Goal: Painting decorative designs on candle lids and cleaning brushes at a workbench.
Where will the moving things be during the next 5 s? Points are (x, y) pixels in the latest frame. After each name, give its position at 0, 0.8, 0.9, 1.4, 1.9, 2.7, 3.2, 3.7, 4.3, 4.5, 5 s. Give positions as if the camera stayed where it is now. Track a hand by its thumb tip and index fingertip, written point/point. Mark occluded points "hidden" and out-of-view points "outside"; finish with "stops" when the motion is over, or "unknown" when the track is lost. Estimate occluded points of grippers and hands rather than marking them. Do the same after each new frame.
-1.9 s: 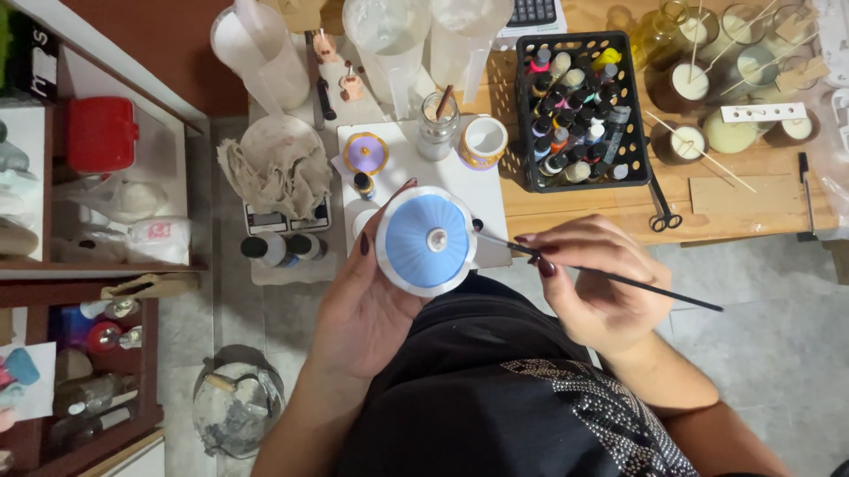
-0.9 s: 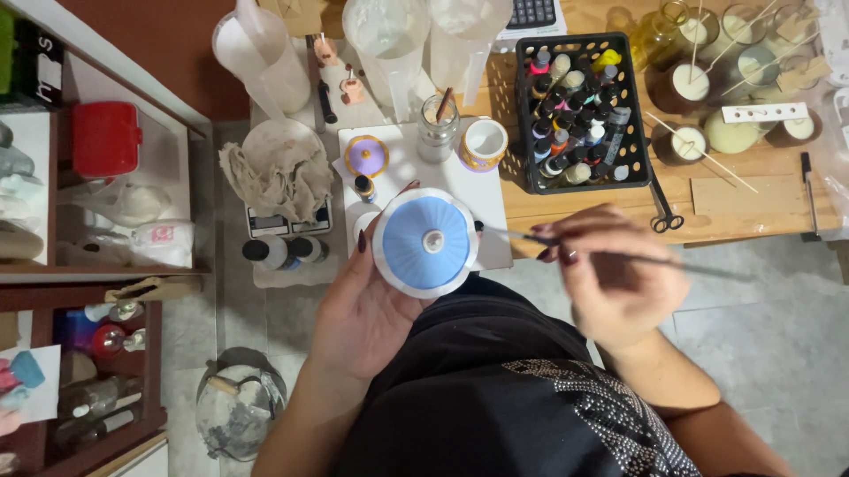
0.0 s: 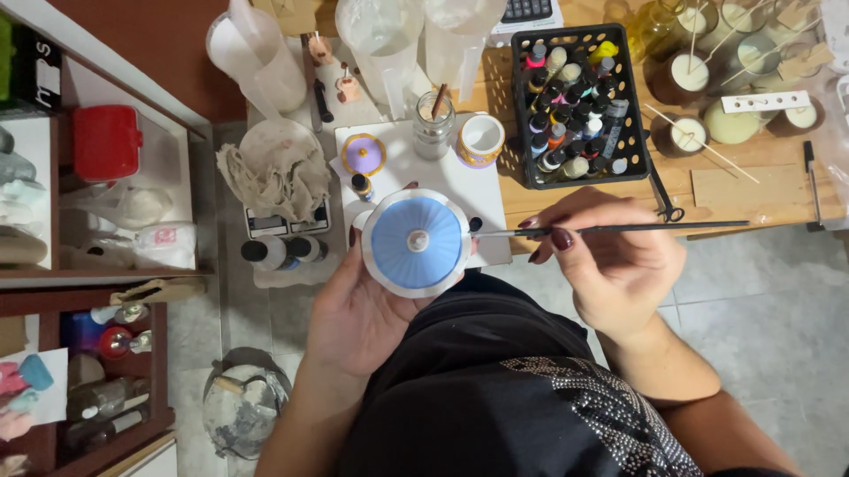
blue candle lid with silver-white rim and knob: (417, 244) (415, 244) (413, 242) (414, 241) (415, 239) (413, 235) (409, 229) stops
thin black-handled paintbrush: (608, 229) (606, 241) (609, 241) (608, 269) (604, 288) (601, 287) (581, 257) (565, 287) (561, 294) (561, 290) (559, 234)
left hand: (353, 236)/(411, 199) (351, 235)/(407, 195) (351, 239)/(402, 200) (349, 236)/(407, 199) (351, 235)/(405, 199) (351, 237)/(396, 195) (360, 244)/(374, 189) (361, 246)/(372, 187) (368, 247)/(372, 185) (371, 247)/(372, 185) (362, 242)/(371, 186)
right hand: (561, 228)/(560, 224) (553, 243)/(554, 235) (554, 242)/(558, 232) (546, 261)/(550, 257) (539, 271)/(545, 266) (541, 271)/(549, 263) (528, 246)/(536, 242) (513, 276)/(518, 271) (507, 281)/(515, 277) (508, 281)/(518, 275) (523, 238)/(530, 238)

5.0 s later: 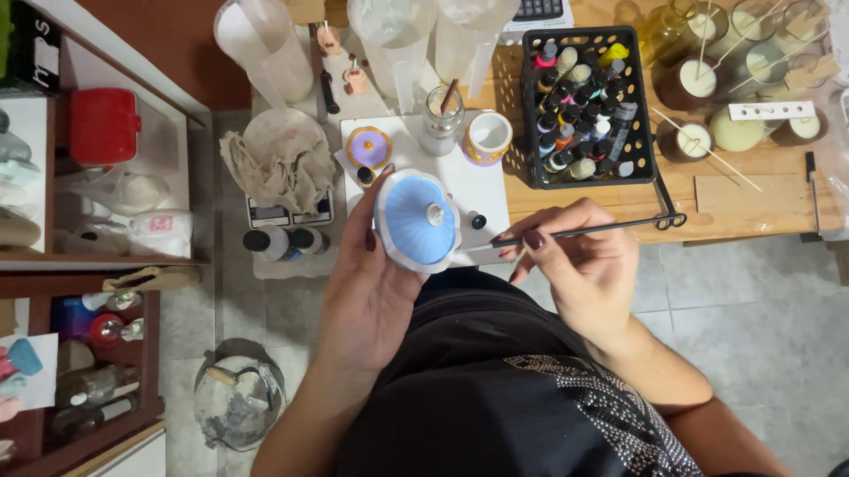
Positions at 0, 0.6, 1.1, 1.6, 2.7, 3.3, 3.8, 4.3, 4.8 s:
thin black-handled paintbrush: (570, 233) (572, 232) (565, 239) (571, 298) (569, 303) (559, 309) (556, 301) stops
right hand: (535, 236)/(541, 236) (545, 234)/(549, 231) (548, 241)/(552, 234) (523, 284)/(538, 276) (516, 287)/(532, 283) (514, 294)/(527, 289) (511, 286)/(524, 284) (518, 281)/(531, 279) (509, 276)/(522, 276)

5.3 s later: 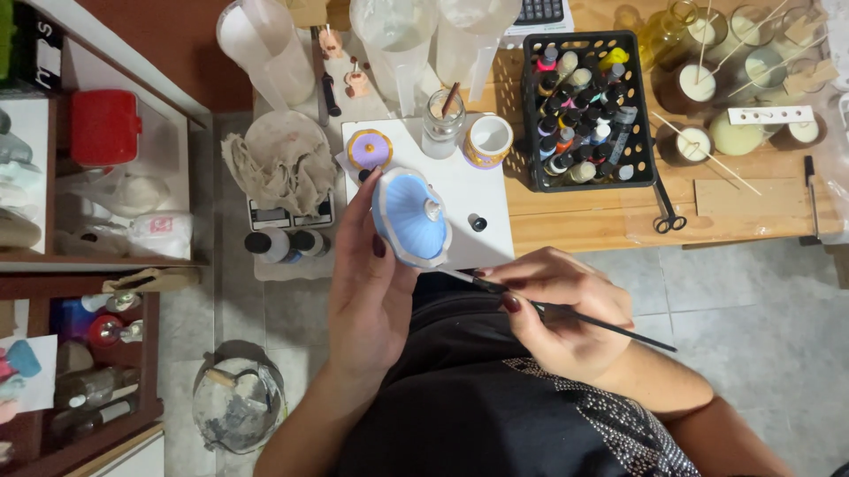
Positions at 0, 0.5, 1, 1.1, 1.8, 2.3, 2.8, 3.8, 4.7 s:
blue candle lid with silver-white rim and knob: (411, 217) (413, 219) (381, 219) (374, 222) (360, 221) (388, 229) (406, 253) (396, 251) (346, 232)
thin black-handled paintbrush: (557, 309) (558, 280) (508, 219) (473, 219) (444, 217) (561, 245) (568, 291) (602, 272) (442, 221)
left hand: (389, 243)/(372, 179) (400, 253)/(373, 181) (348, 243)/(358, 202) (343, 243)/(352, 193) (330, 241)/(339, 199) (368, 277)/(355, 182) (401, 309)/(370, 198) (389, 305)/(359, 207) (311, 263)/(322, 210)
right hand: (509, 293)/(520, 290) (516, 269)/(523, 266) (496, 224)/(495, 222) (462, 226)/(464, 224) (434, 224)/(438, 221) (555, 245)/(545, 234) (533, 281)/(521, 273) (560, 268)/(545, 257) (432, 228)/(434, 221)

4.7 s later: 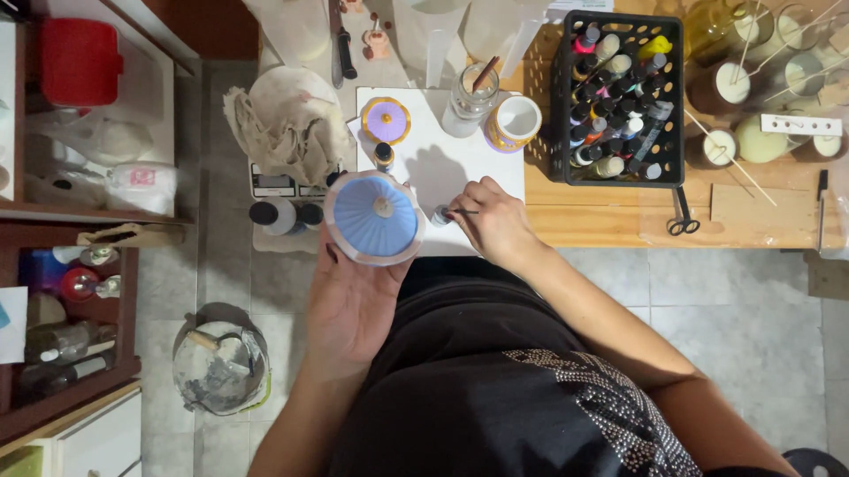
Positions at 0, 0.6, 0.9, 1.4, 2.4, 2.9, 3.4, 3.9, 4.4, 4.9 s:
blue candle lid with silver-white rim and knob: (375, 217) (459, 188) (575, 199) (609, 254) (573, 242) (564, 237) (570, 249) (626, 303) stops
thin black-handled paintbrush: (463, 212) (689, 172) outside outside (717, 281) (748, 321) (843, 374) outside (848, 436) (840, 432)
left hand: (339, 249)/(348, 191) (417, 244)/(418, 130) (526, 245)/(526, 115) (582, 332)/(571, 163) (549, 328)/(507, 161) (539, 320)/(493, 162) (541, 337)/(503, 165) (579, 381)/(579, 238) (579, 390)/(578, 249) (581, 387)/(584, 237)
right hand: (452, 218)/(454, 211) (647, 182)/(641, 168) (777, 257)/(811, 237) (775, 311)/(808, 291) (722, 280)/(711, 280) (712, 316)/(716, 305) (783, 353)/(795, 347) (771, 366)/(755, 355) (758, 385)/(738, 369) (759, 387)/(735, 370)

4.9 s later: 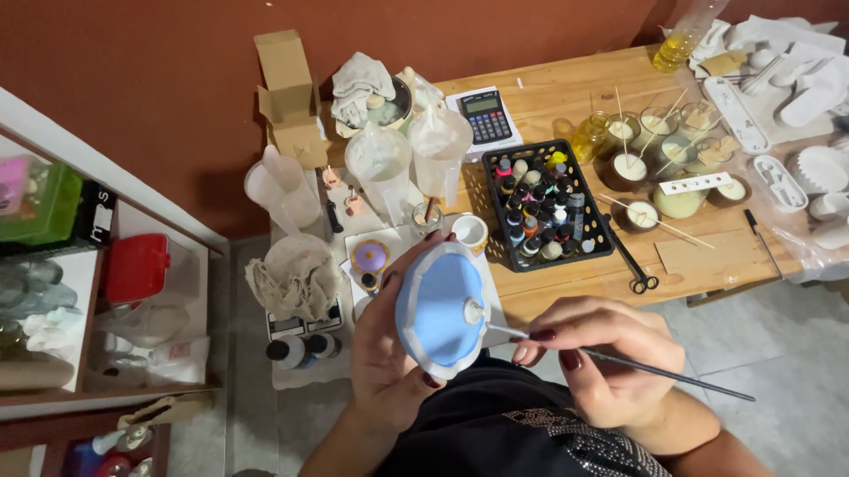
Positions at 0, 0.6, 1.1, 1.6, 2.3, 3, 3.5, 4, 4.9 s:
thin black-handled paintbrush: (620, 360) (618, 367) (618, 370) (613, 376) (603, 393) (608, 392) (613, 367) (611, 385) (607, 386)
left hand: (437, 374)/(396, 274) (439, 376)/(399, 280) (437, 380)/(397, 282) (439, 376)/(397, 282) (445, 380)/(400, 288) (445, 383)/(399, 292) (433, 382)/(394, 279) (436, 381)/(396, 289) (433, 383)/(394, 287)
right hand: (567, 348)/(549, 341) (566, 352)/(548, 341) (561, 355)/(548, 347) (564, 355)/(548, 350) (550, 381)/(534, 372) (555, 390)/(537, 377) (565, 357)/(546, 351) (563, 369)/(543, 363) (559, 379)/(541, 373)

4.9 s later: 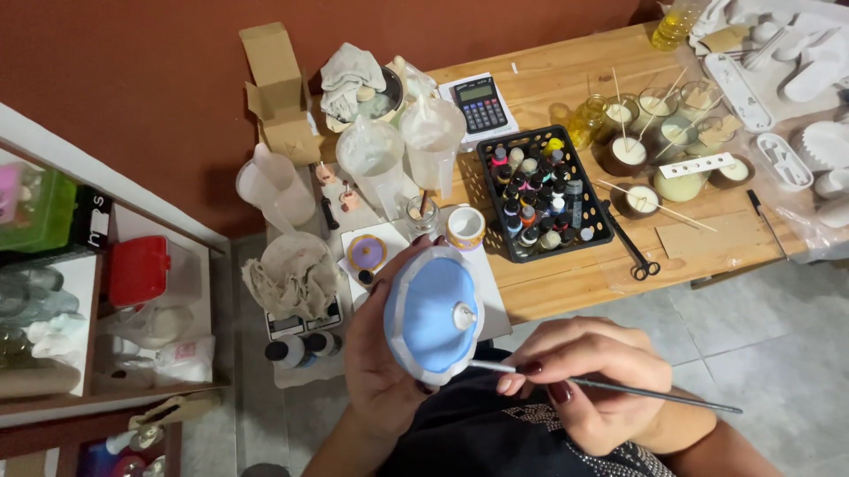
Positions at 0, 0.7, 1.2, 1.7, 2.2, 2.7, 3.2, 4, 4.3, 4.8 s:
blue candle lid with silver-white rim and knob: (434, 315) (433, 322) (434, 326) (434, 328) (435, 329) (444, 334) stops
thin black-handled paintbrush: (605, 386) (617, 356) (622, 348) (621, 344) (620, 349) (646, 346) (623, 329) (622, 331) (622, 332) (620, 339)
left hand: (426, 385)/(385, 287) (422, 382)/(386, 278) (428, 385)/(408, 260) (423, 389)/(392, 276) (424, 391)/(387, 282) (436, 401)/(399, 318) (445, 399)/(416, 331) (453, 400)/(415, 327) (450, 399)/(415, 324) (444, 397)/(412, 326)
right hand: (556, 378)/(538, 372) (567, 347)/(548, 343) (571, 335)/(550, 330) (569, 336)/(548, 333) (570, 333)/(551, 329) (597, 331)/(583, 322) (566, 322)/(553, 319) (566, 326)/(552, 326) stops

